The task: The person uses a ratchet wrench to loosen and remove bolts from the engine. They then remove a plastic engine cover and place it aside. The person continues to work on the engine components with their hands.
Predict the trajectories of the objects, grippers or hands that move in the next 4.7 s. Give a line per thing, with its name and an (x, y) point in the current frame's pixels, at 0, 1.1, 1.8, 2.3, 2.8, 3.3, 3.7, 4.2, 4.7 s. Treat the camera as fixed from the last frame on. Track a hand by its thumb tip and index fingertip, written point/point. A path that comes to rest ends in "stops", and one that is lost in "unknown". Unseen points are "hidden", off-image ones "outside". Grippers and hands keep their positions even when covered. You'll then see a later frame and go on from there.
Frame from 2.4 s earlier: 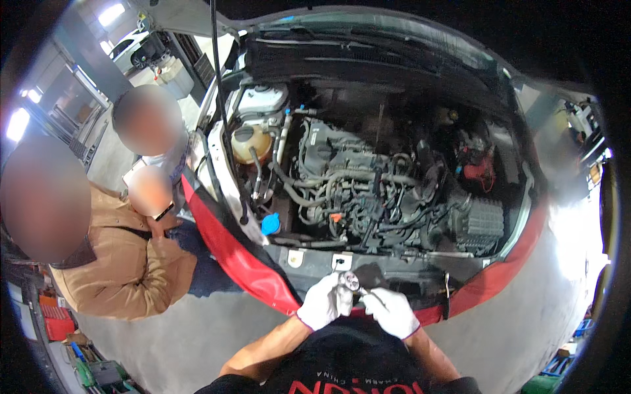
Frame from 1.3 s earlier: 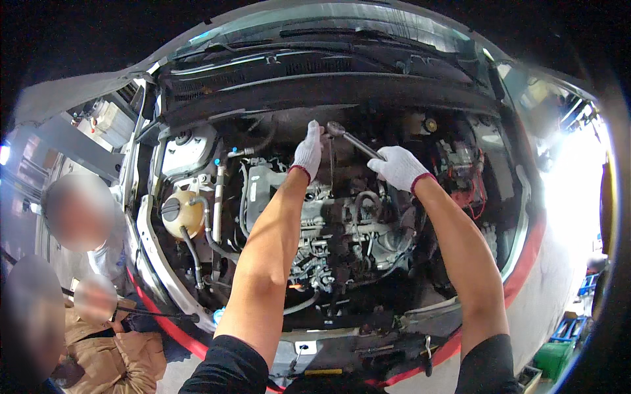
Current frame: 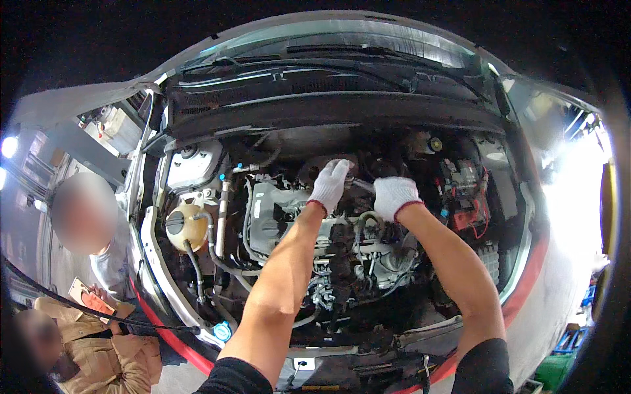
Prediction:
metal ratchet wrench with extension: (366, 186) (371, 173) (383, 174) (403, 170) (377, 190) (392, 176) (379, 177) (389, 164) (369, 182)
left hand: (345, 162)/(347, 162) (352, 149)/(355, 150) (365, 161)/(367, 161) (385, 152)/(383, 154) (373, 152)/(373, 153) (377, 150)/(375, 150) (363, 164)/(362, 161) (363, 152)/(365, 153) (360, 153)/(363, 154)
right hand: (378, 199)/(382, 197) (386, 187)/(393, 177) (392, 185)/(397, 178) (418, 179)/(422, 170) (385, 203)/(393, 194) (400, 195)/(403, 188) (384, 197)/(382, 189) (398, 184)/(406, 177) (381, 202)/(391, 196)

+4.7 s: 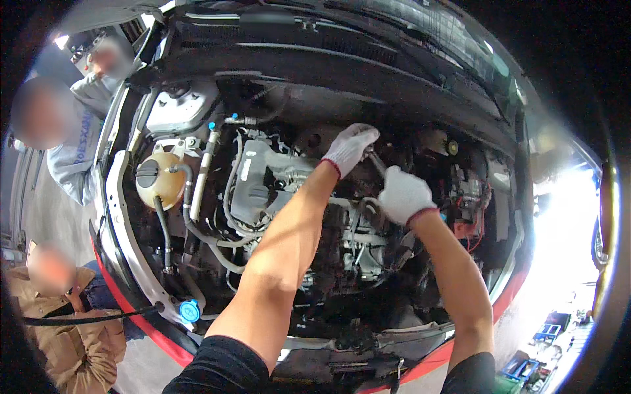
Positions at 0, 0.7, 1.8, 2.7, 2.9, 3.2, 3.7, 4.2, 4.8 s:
metal ratchet wrench with extension: (380, 166) (406, 167) (419, 160) (401, 164) (392, 168) (383, 179) (390, 159) (411, 158) (376, 182)
left hand: (379, 133)/(378, 135) (389, 141)/(389, 142) (395, 139)/(392, 139) (390, 137)/(387, 137) (393, 139)/(389, 138) (387, 136)/(384, 134) (382, 131)/(380, 134) (400, 140)/(396, 140) (378, 130)/(376, 131)
right hand: (389, 191)/(399, 187) (410, 185)/(416, 180) (419, 178)/(427, 175) (402, 186)/(415, 180) (400, 191)/(408, 185) (382, 201)/(395, 195) (399, 180)/(404, 174) (416, 176)/(422, 167) (370, 217)/(383, 209)

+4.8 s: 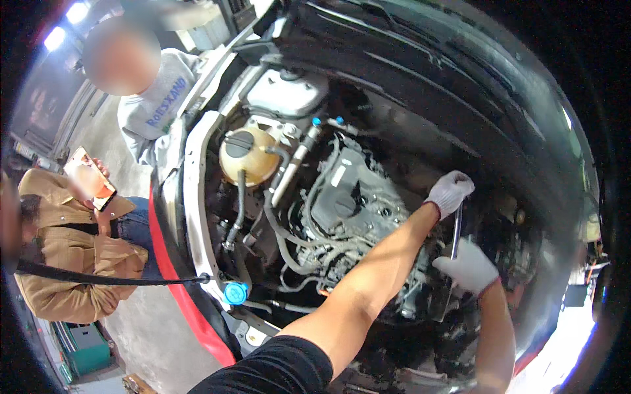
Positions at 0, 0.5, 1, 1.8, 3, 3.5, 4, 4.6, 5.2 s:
metal ratchet wrench with extension: (456, 231) (487, 216) (475, 217) (471, 217) (464, 228) (471, 226) (489, 219) (451, 220) (478, 212)
left hand: (473, 184)/(469, 183) (481, 186)/(477, 187) (457, 191)/(457, 189) (476, 188)/(473, 186) (473, 187)/(471, 185) (474, 188)/(472, 188) (483, 193)/(478, 192) (470, 182)/(466, 181) (474, 188)/(471, 189)
right hand: (443, 261)/(454, 258) (494, 235)/(497, 231) (478, 240)/(486, 237) (472, 237)/(478, 233) (456, 252)/(465, 250) (469, 253)/(476, 245) (489, 244)/(496, 243) (436, 244)/(444, 241) (485, 227)/(488, 224)

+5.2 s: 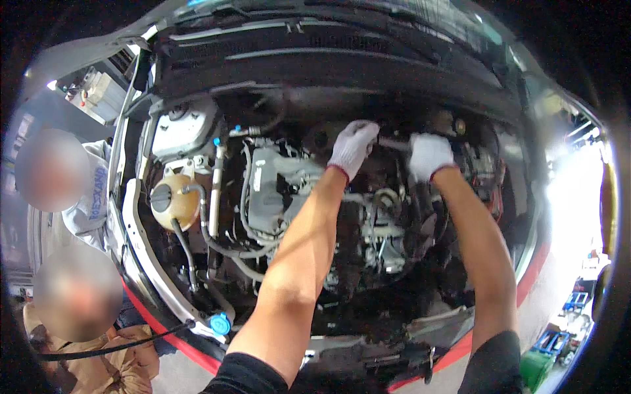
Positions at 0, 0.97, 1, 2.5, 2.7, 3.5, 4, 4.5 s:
metal ratchet wrench with extension: (396, 145) (379, 168) (382, 162) (369, 174) (402, 150) (389, 155) (399, 146) (401, 143)
left hand: (378, 125)/(378, 127) (378, 125)/(376, 127) (382, 126)/(379, 127) (371, 124)/(370, 125) (386, 137)/(383, 131) (379, 123)/(377, 125) (392, 125)/(388, 122) (389, 131)/(389, 136)
right hand: (411, 155)/(414, 150) (377, 199)/(390, 191) (393, 188)/(404, 182) (375, 202)/(388, 193) (410, 164)/(414, 157) (394, 172)/(398, 166) (410, 158)/(412, 153) (410, 154)/(409, 146)

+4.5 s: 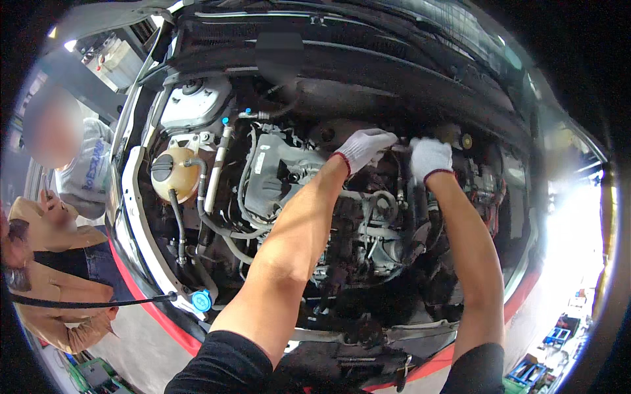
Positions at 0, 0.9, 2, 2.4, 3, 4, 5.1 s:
metal ratchet wrench with extension: (402, 149) (384, 148) (370, 158) (376, 153) (368, 154) (368, 169) (362, 171)
left hand: (390, 134)/(391, 139) (363, 153)/(353, 150) (367, 139)/(363, 142) (370, 147)/(363, 151) (358, 122)/(352, 127) (372, 130)/(373, 129) (369, 129)/(370, 131)
right hand: (410, 160)/(410, 152) (401, 161)/(406, 156) (386, 183)/(394, 179) (390, 176)/(394, 176) (379, 178)/(381, 173) (369, 197)/(381, 195) (363, 204)/(374, 200)

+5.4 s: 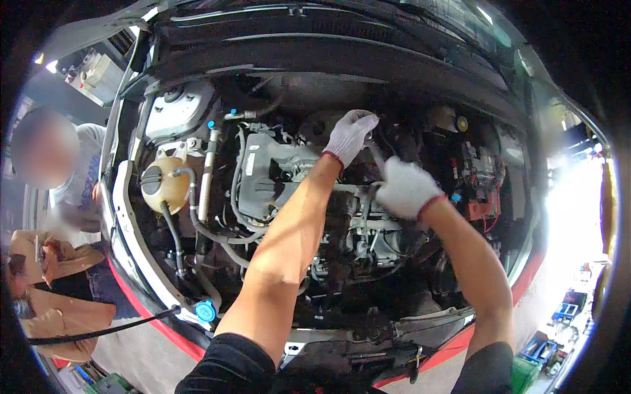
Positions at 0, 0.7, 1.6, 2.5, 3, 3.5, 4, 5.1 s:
metal ratchet wrench with extension: (378, 158) (412, 142) (387, 159) (374, 163) (396, 149) (404, 143) (373, 161) (376, 160)
left hand: (380, 119)/(380, 119) (392, 124)/(392, 124) (390, 125)/(387, 126) (386, 123)/(385, 126) (393, 123)/(392, 125) (395, 127)/(396, 124) (383, 119)/(384, 117) (385, 121)/(386, 118)
right hand: (390, 191)/(400, 182) (428, 158)/(433, 149) (393, 185)/(405, 179) (381, 188)/(389, 184) (408, 169)/(417, 163) (412, 150)/(416, 146) (381, 178)/(393, 174) (380, 180)/(394, 175)

